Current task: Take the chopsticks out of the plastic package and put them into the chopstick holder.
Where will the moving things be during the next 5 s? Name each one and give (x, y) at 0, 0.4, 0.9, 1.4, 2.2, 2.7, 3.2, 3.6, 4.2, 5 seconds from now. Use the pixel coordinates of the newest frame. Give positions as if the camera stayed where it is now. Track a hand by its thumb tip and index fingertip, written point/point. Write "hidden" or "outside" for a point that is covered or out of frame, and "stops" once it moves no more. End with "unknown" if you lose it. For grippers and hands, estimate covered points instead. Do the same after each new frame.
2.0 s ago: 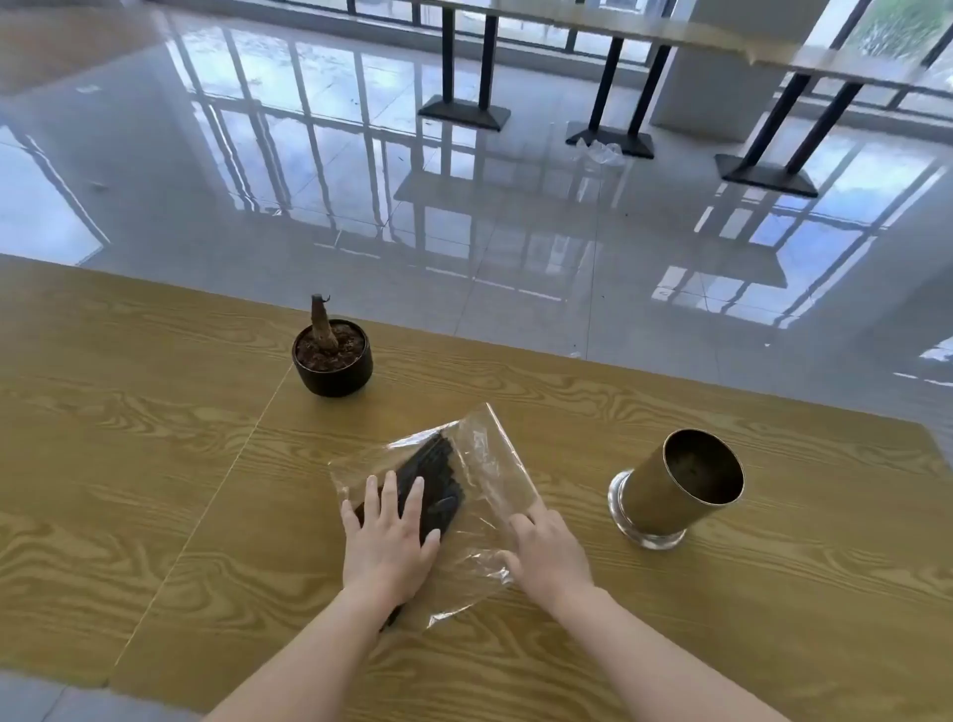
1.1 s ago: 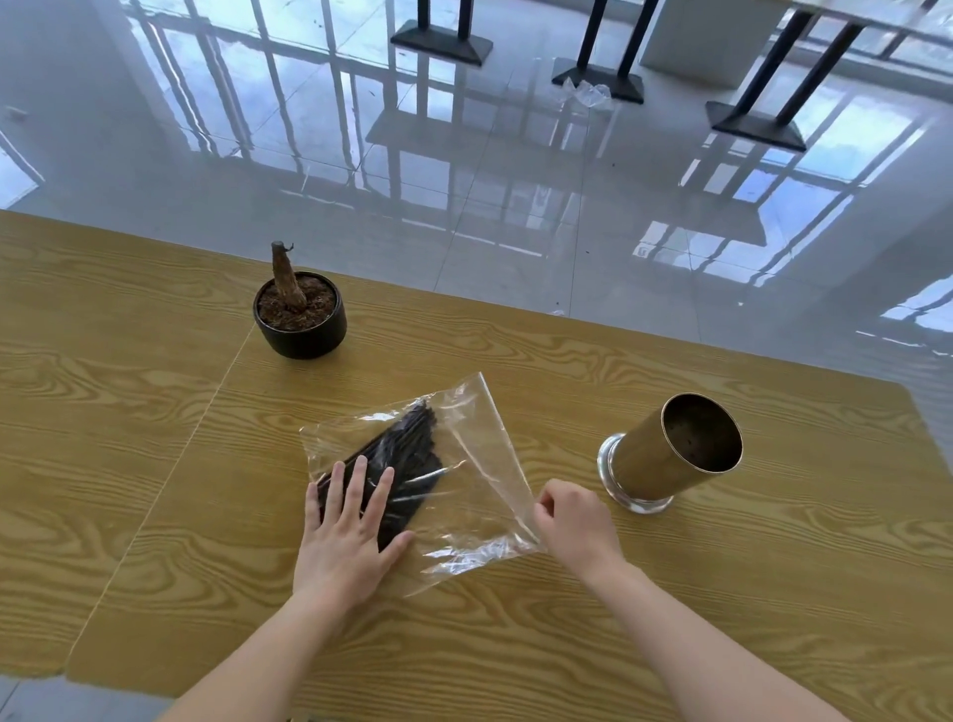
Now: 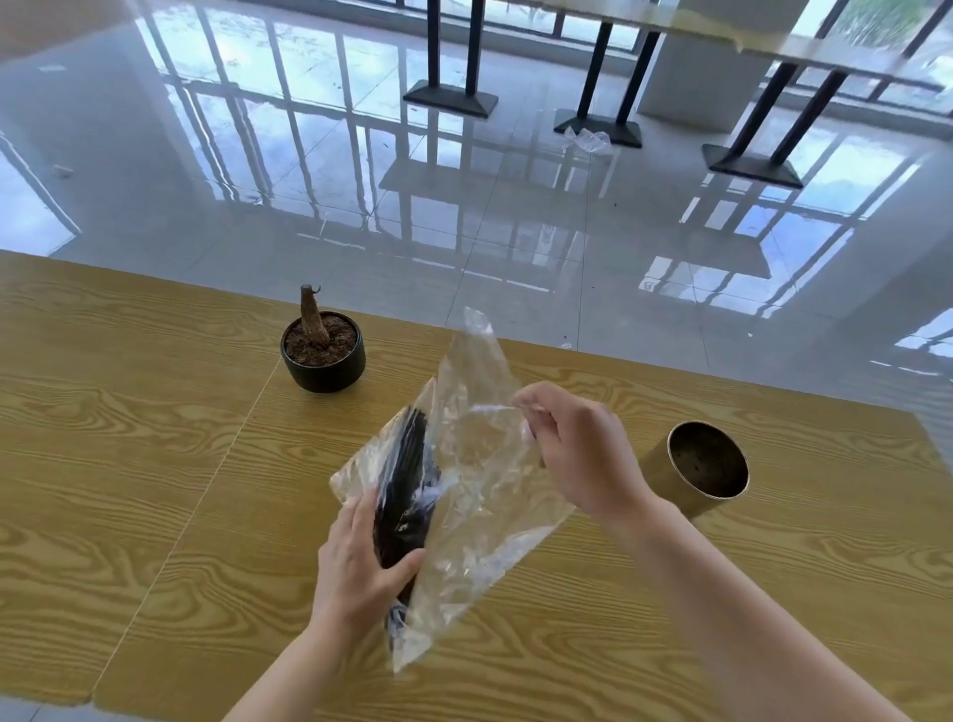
clear plastic bag: (459, 479) (504, 477) (524, 457) (539, 443) (583, 424) (544, 431) (583, 332) (605, 347) (596, 344) (692, 245)
bundle of black chopsticks: (405, 503) (472, 539) (471, 538) (480, 537) (547, 460) (459, 501) (544, 406) (527, 457) (621, 419) (701, 406)
left hand: (424, 552)/(375, 482) (479, 458)/(427, 384) (465, 440)/(457, 445) (483, 433)/(473, 413) (490, 421)/(497, 450) (446, 350)/(457, 385) (458, 299)/(484, 326) (514, 274)/(532, 294) (429, 336)/(462, 368) (673, 415)/(649, 403)
right hand: (531, 405)/(518, 401) (549, 389)/(526, 392) (579, 377)/(595, 285) (583, 294)/(598, 211) (590, 251)/(601, 271) (624, 329)/(645, 237) (894, 257)/(766, 222) (597, 457)/(618, 410) (724, 326)/(712, 328) outside/(910, 249)

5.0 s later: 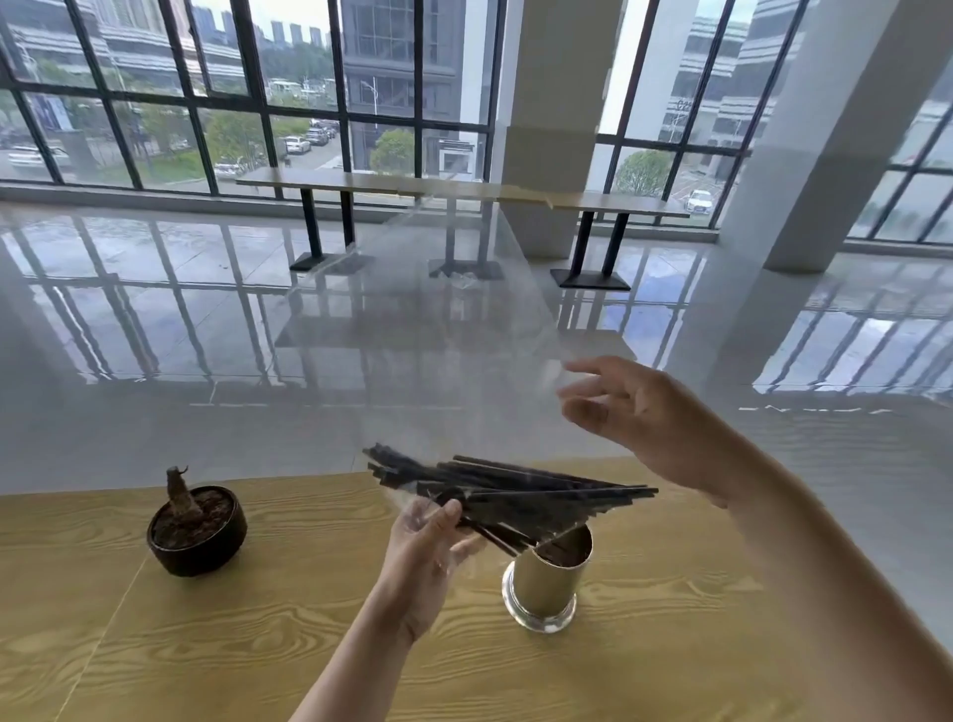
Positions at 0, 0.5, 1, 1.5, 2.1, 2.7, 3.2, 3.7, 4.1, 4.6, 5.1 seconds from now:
clear plastic bag: (465, 380) (479, 353) (454, 380) (496, 381) (516, 378) (568, 417) (676, 467) (750, 508) (742, 503) (696, 484) (663, 461)
bundle of black chopsticks: (503, 494) (513, 464) (496, 469) (525, 483) (547, 485) (596, 507) (703, 561) (792, 601) (785, 582) (745, 559) (709, 532)
left hand: (472, 508)/(476, 501) (491, 475)/(494, 464) (489, 470)/(510, 461) (484, 458)/(505, 447) (501, 442)/(512, 433) (554, 457)/(537, 442) (650, 521)/(631, 497) (725, 557)/(703, 547) (698, 548)/(704, 548) (684, 543)/(685, 542) (664, 522)/(671, 525)
right hand: (566, 411)/(558, 369) (591, 482)/(591, 466) (620, 450)/(596, 433) (663, 414)/(644, 398) (656, 446)/(639, 439) (720, 488)/(694, 459) (807, 531)/(775, 520) (901, 554)/(863, 545) (857, 508)/(825, 504) (816, 480)/(786, 479) (763, 441)/(750, 456)

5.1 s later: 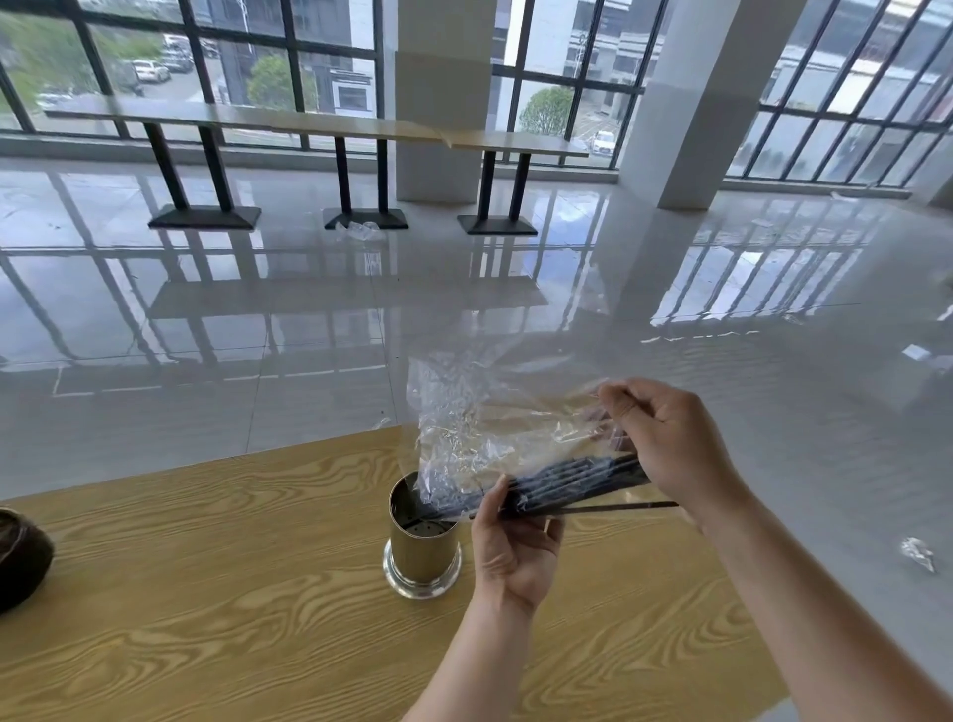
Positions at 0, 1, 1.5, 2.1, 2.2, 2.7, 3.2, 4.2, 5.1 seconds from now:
clear plastic bag: (514, 417) (487, 392) (481, 390) (476, 391) (475, 392) (466, 382) (473, 374) (599, 363) (465, 389)
bundle of black chopsticks: (558, 487) (506, 470) (483, 473) (470, 477) (469, 478) (441, 497) (431, 499) (438, 505) (438, 505)
left hand: (522, 479)/(528, 481) (486, 461)/(500, 461) (485, 462)/(505, 456) (476, 461)/(499, 456) (475, 460)/(499, 457) (442, 464)/(495, 465) (437, 473)/(497, 479) (524, 437)/(527, 435) (369, 444)/(358, 430)
right hand: (604, 386)/(593, 402) (622, 448)/(616, 436) (588, 431)/(572, 425) (574, 432)/(576, 392) (573, 420)/(560, 405) (573, 393)/(555, 397) (600, 383)/(582, 372) (765, 372)/(754, 355) (598, 458)/(593, 448)

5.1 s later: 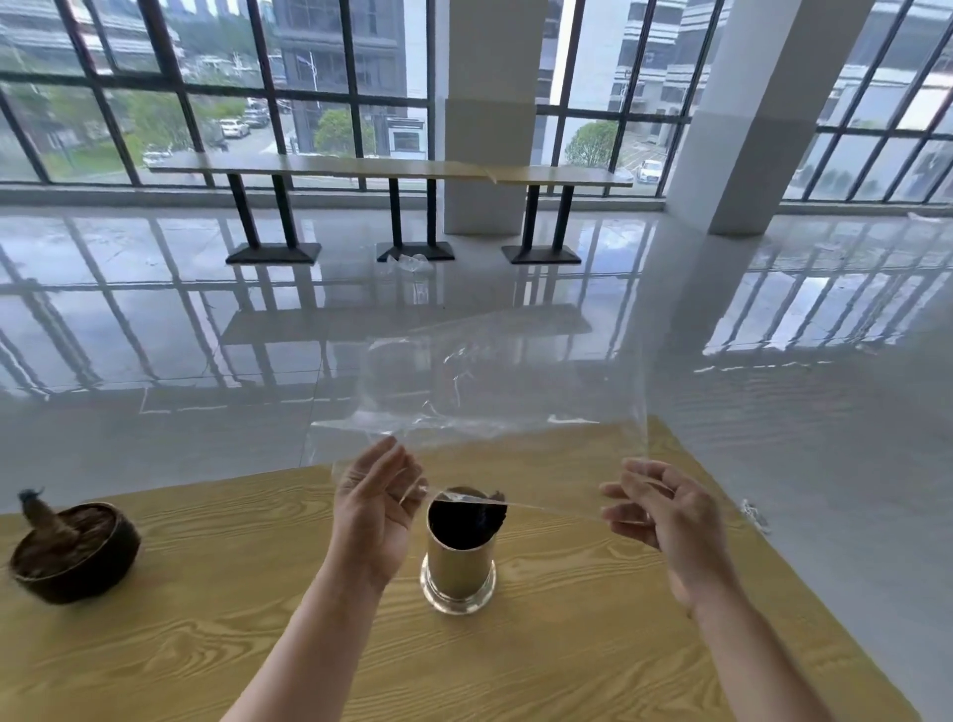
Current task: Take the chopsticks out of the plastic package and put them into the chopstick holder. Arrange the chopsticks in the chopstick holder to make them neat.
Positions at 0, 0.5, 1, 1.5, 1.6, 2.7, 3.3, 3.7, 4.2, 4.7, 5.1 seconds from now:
clear plastic bag: (499, 409) (322, 473) (215, 650) (212, 706) (211, 709) (158, 692) stops
bundle of black chopsticks: (479, 517) (479, 517) (479, 517) (479, 517) (479, 517) (479, 517) (479, 517) (478, 498) (459, 492) stops
left hand: (408, 455)/(399, 441) (202, 551)/(199, 535) outside outside outside (364, 617)/(340, 560) (485, 552)/(442, 480) (483, 548)/(442, 489) (477, 554)/(449, 487) (476, 533)/(448, 479) (456, 513)/(454, 485)
right hand: (625, 477)/(621, 467) (446, 508)/(441, 504) (335, 637)/(330, 635) (336, 679)/(341, 650) (332, 681)/(342, 650) (424, 608)/(428, 594) (474, 526)/(519, 488) (455, 498)/(493, 489) (452, 478)/(471, 488) (457, 485)/(475, 442) (471, 507)/(482, 489)

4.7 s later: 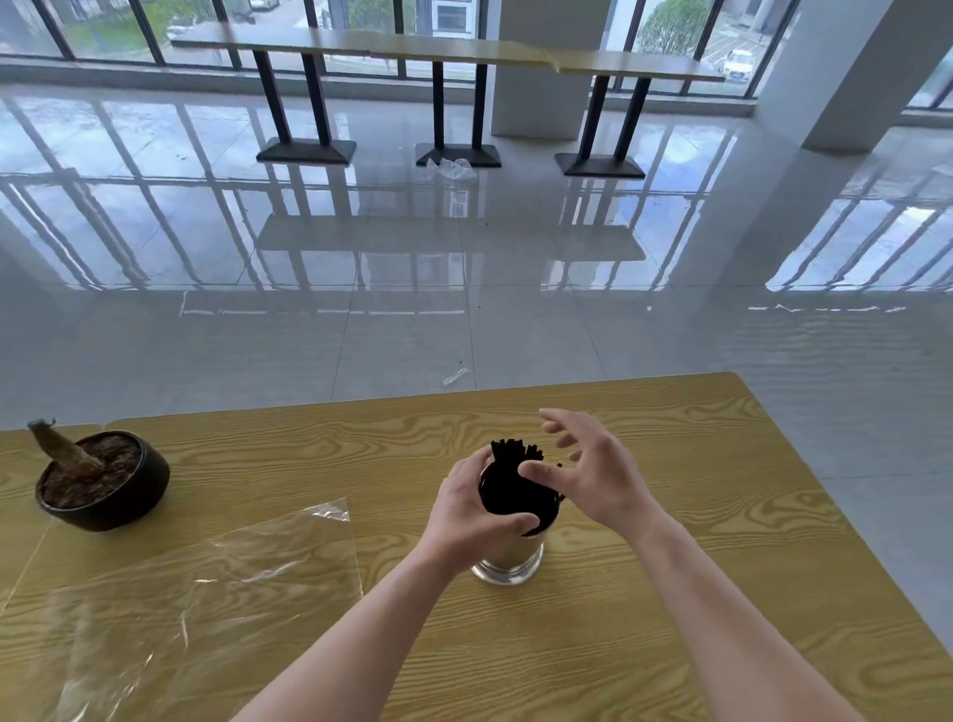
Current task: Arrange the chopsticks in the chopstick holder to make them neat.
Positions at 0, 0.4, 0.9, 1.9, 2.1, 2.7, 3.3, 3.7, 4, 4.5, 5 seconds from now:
bundle of black chopsticks: (515, 469) (517, 468) (513, 460) (509, 468) (509, 465) (519, 461) (564, 475) stops
small bunch of black chopsticks: hidden hidden hidden hidden hidden (503, 416) (522, 387) (488, 414) (535, 442) (555, 431) (545, 447)
left hand: (537, 520)/(503, 446) (510, 487)/(509, 452) (495, 456)/(497, 467) (489, 456)/(495, 449) (489, 454)/(495, 448) (491, 457)/(493, 449) (525, 444)/(512, 457) (503, 391)/(517, 416) (557, 449)/(556, 475) (555, 463)/(541, 450) (489, 463)/(477, 443)
right hand: (520, 466)/(539, 408) (529, 484)/(542, 460) (509, 453)/(513, 450) (491, 435)/(478, 424) (492, 434)/(484, 429) (504, 379)/(504, 374) (604, 383)/(606, 379) (555, 488)/(560, 476) (542, 435)/(544, 407) (554, 386)/(556, 395) (531, 435)/(534, 437)

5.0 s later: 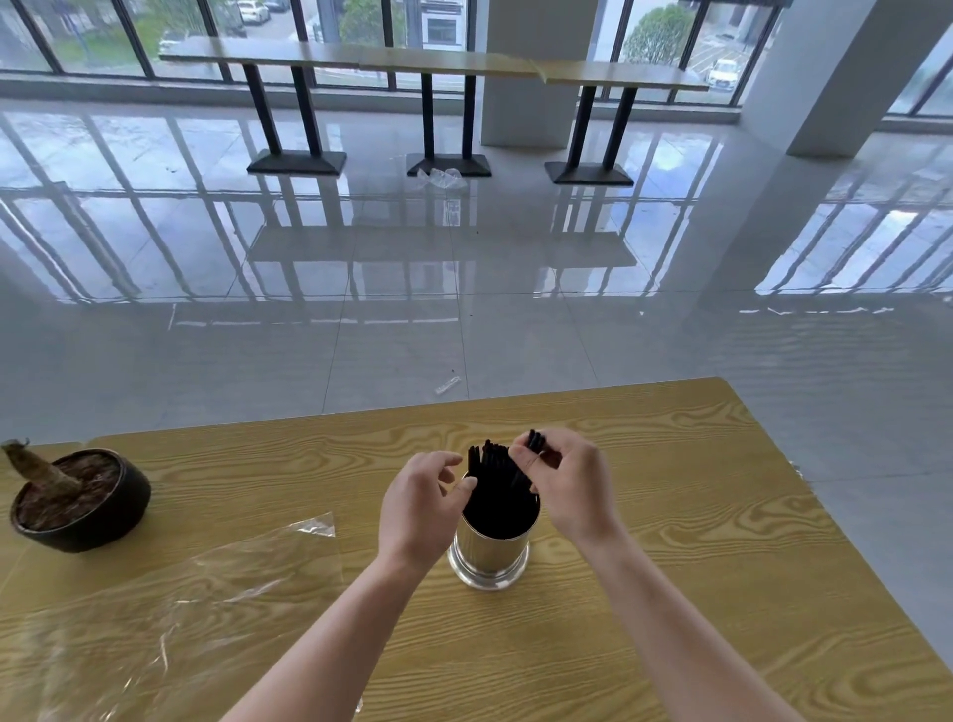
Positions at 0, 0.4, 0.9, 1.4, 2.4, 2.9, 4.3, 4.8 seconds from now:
bundle of black chopsticks: (496, 476) (491, 473) (492, 472) (486, 477) (496, 484) (513, 494) (513, 494) (490, 476)
small bunch of black chopsticks: hidden hidden hidden hidden hidden (510, 402) (523, 462) hidden
left hand: (472, 475)/(460, 455) (477, 467)/(471, 436) (475, 466)/(468, 441) (479, 464)/(476, 456) (469, 467)/(472, 464) (469, 475)/(455, 444) (530, 466)/(511, 479) (471, 479)/(464, 453)
right hand: (513, 447)/(516, 449) (493, 469)/(498, 444) (503, 475)/(510, 445) (481, 451)/(488, 422) (479, 431)/(474, 426) (539, 345)/(538, 333) (514, 435)/(514, 409) (498, 468)/(496, 447)

